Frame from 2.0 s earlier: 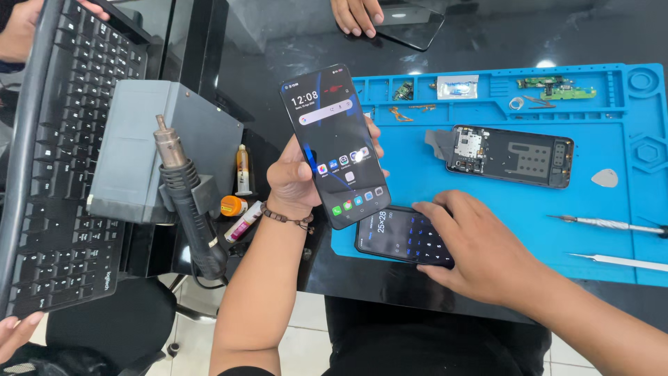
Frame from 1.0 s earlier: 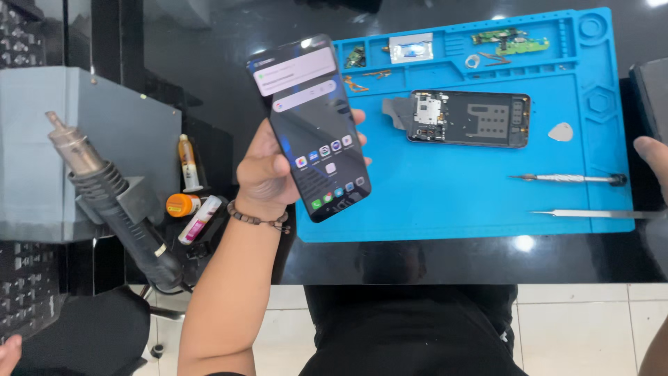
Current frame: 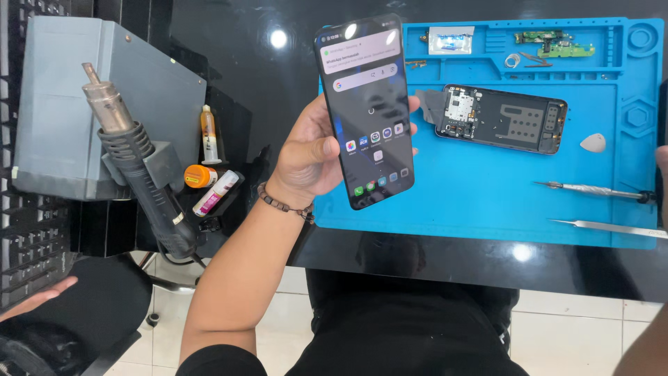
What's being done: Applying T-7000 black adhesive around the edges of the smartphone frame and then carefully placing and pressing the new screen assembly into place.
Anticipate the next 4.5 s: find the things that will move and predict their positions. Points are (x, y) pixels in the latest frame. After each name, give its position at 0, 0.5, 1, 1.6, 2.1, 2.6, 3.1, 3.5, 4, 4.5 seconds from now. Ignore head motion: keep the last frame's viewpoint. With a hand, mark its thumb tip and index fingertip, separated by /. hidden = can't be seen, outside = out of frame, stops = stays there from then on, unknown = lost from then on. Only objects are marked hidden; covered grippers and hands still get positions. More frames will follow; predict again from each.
black smartphone with back cover removed: (367, 113) (378, 173) (377, 170) (371, 168) (373, 167) (373, 169) (373, 163) (369, 160) (376, 165) (368, 153)
left hand: (337, 145)/(378, 79) (364, 217)/(387, 133) (363, 212)/(382, 136) (357, 206)/(376, 132) (359, 206)/(380, 131) (358, 207)/(379, 132) (360, 205)/(380, 135) (361, 202)/(373, 131) (374, 202)/(365, 137) (376, 197)/(368, 131)
right hand: (653, 147)/(634, 131) (418, 283)/(432, 202) (419, 298)/(420, 226) (448, 223)/(462, 181) (431, 224)/(454, 177) (448, 223)/(472, 181) (405, 279)/(399, 217) (398, 271)/(393, 213) (396, 256)/(388, 193) (389, 208)/(368, 152)

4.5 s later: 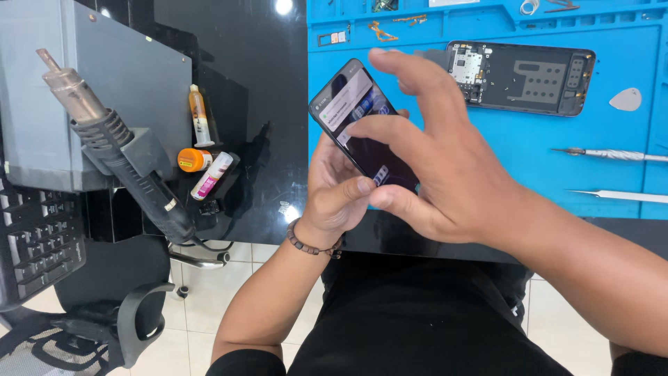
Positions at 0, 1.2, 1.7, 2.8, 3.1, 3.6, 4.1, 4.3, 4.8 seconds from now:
black smartphone with back cover removed: (360, 131) (367, 135) (362, 140) (366, 141) (365, 140) (365, 139) (363, 141) (378, 160) (415, 131)
left hand: (369, 180)/(361, 105) (367, 177)/(355, 100) (369, 177)/(352, 100) (368, 181)/(356, 98) (374, 184)/(364, 98) (367, 177)/(354, 98) (361, 181)/(354, 96) (365, 207)/(383, 112) (385, 189)/(371, 109)
right hand: (373, 198)/(353, 132) (403, 198)/(395, 143) (369, 145)/(364, 96) (406, 235)/(385, 168) (375, 197)/(357, 132) (420, 228)/(396, 165) (505, 159)/(479, 117) (473, 146)/(407, 181) (474, 186)/(429, 131)

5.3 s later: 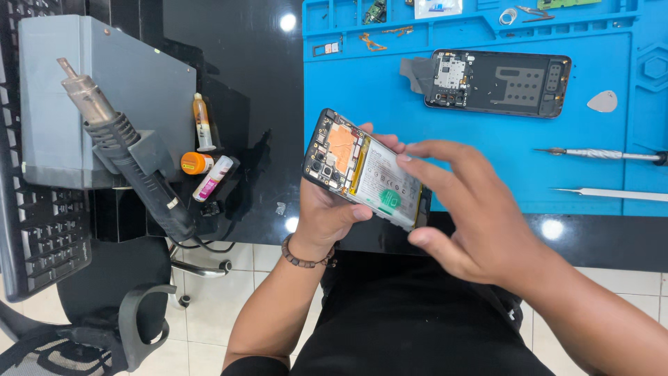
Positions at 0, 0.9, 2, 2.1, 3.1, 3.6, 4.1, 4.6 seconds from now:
black smartphone with back cover removed: (367, 172) (386, 199) (385, 194) (385, 193) (388, 191) (376, 176) (373, 166) (373, 165)
silver phone battery with yellow edges: (388, 184) (399, 221) (395, 214) (396, 214) (398, 210) (390, 191) (385, 174) (386, 171)
left hand: (366, 210)/(365, 129) (374, 228)/(395, 167) (369, 215)/(403, 164) (371, 214)/(403, 165) (377, 213)/(406, 165) (369, 200)/(388, 134) (375, 196)/(379, 126) (379, 196)/(377, 128)
right hand: (413, 237)/(403, 161) (405, 171)/(405, 163) (405, 157)/(400, 156) (401, 158)/(398, 157) (412, 151)/(407, 155) (400, 204)/(409, 181) (393, 197)/(407, 195) (398, 195)/(409, 196)

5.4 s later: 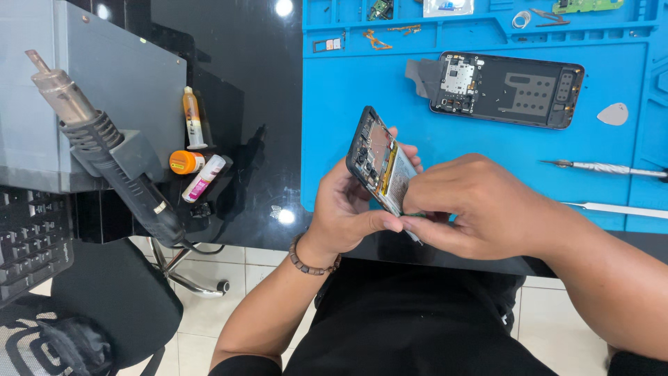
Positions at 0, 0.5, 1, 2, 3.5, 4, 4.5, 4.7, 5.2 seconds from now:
black smartphone with back cover removed: (385, 175) (382, 178) (387, 181) (384, 182) (379, 179) (376, 179) (370, 182) (373, 184) (377, 186)
silver phone battery with yellow edges: (399, 183) (398, 184) (399, 186) (402, 189) (397, 188) (400, 187) (422, 169) (430, 162) (433, 168)
left hand: (397, 227)/(391, 136) (398, 220)/(393, 138) (398, 225)/(395, 140) (397, 231)/(394, 144) (391, 228)/(387, 139) (388, 231)/(386, 140) (379, 226)/(368, 137) (380, 232)/(376, 143) (386, 236)/(378, 143)
right hand: (401, 223)/(436, 227) (399, 226)/(436, 230) (398, 229)/(439, 231) (411, 229)/(441, 234) (405, 226)/(431, 232) (406, 225)/(438, 227) (441, 178)/(443, 140) (426, 167)/(433, 134) (415, 177)/(425, 158)

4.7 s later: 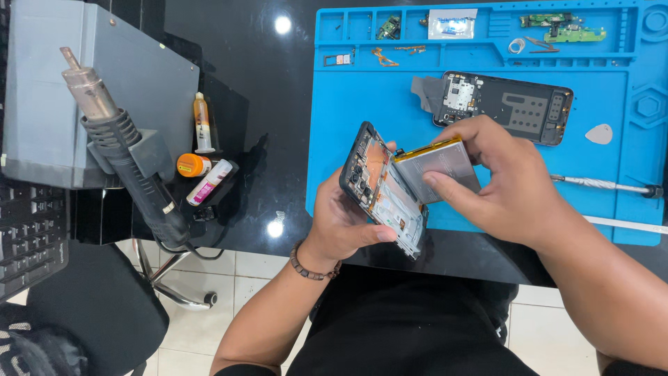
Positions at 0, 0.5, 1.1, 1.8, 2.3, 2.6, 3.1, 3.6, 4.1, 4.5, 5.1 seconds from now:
black smartphone with back cover removed: (383, 190) (386, 192) (390, 192) (374, 180) (367, 179) (360, 175) (359, 174) (367, 178) (398, 203) (396, 210) (400, 228)
silver phone battery with yellow edges: (436, 171) (439, 177) (437, 181) (423, 163) (394, 171) (385, 173) (382, 171) (391, 165) (437, 184) (435, 196) (439, 217)
left hand: (390, 235)/(386, 152) (395, 240)/(387, 152) (403, 240)/(385, 151) (380, 222)/(362, 138) (375, 219)/(363, 135) (376, 220)/(360, 136) (380, 216)/(354, 136) (381, 221)/(357, 139) (413, 255)/(394, 161) (412, 265)/(391, 170) (421, 285)/(399, 196)
right hand: (432, 176)/(439, 145) (422, 185)/(431, 168) (422, 185)/(430, 168) (417, 192)/(446, 159) (405, 210)/(396, 196) (401, 224)/(388, 198) (397, 227)/(382, 202) (409, 204)/(402, 182) (411, 191)/(421, 177) (409, 196)/(411, 185) (411, 205)/(417, 206)

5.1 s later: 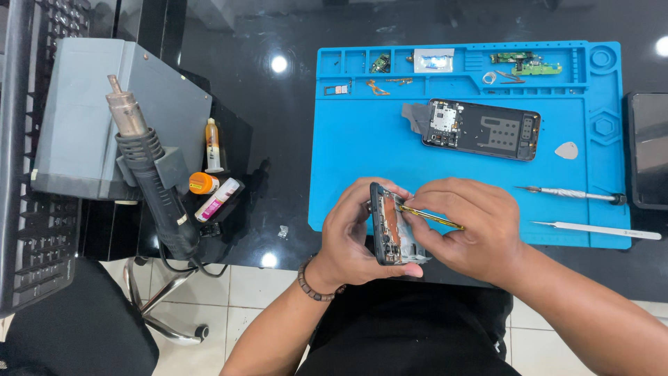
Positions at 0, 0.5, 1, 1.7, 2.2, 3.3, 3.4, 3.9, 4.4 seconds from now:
black smartphone with back cover removed: (398, 226) (399, 225) (399, 223) (396, 222) (364, 207) (374, 220) (368, 221) (361, 213) (367, 212)
silver phone battery with yellow edges: (431, 217) (434, 220) (431, 214) (428, 219) (476, 270) (463, 210) (442, 218) (432, 206) (432, 204)
left hand: (419, 276)/(395, 198) (422, 274)/(396, 192) (423, 268)/(390, 179) (424, 268)/(394, 188) (387, 250)/(359, 168) (380, 259)/(383, 178) (377, 260)/(376, 184) (369, 245)/(367, 181) (376, 246)/(373, 179)
right hand: (406, 208)/(411, 209) (413, 211)/(409, 210) (413, 208)/(405, 202) (410, 211)/(404, 205) (442, 255)/(436, 249) (461, 202)/(444, 172) (433, 215)/(422, 178) (429, 209)/(420, 184) (445, 206)/(448, 211)

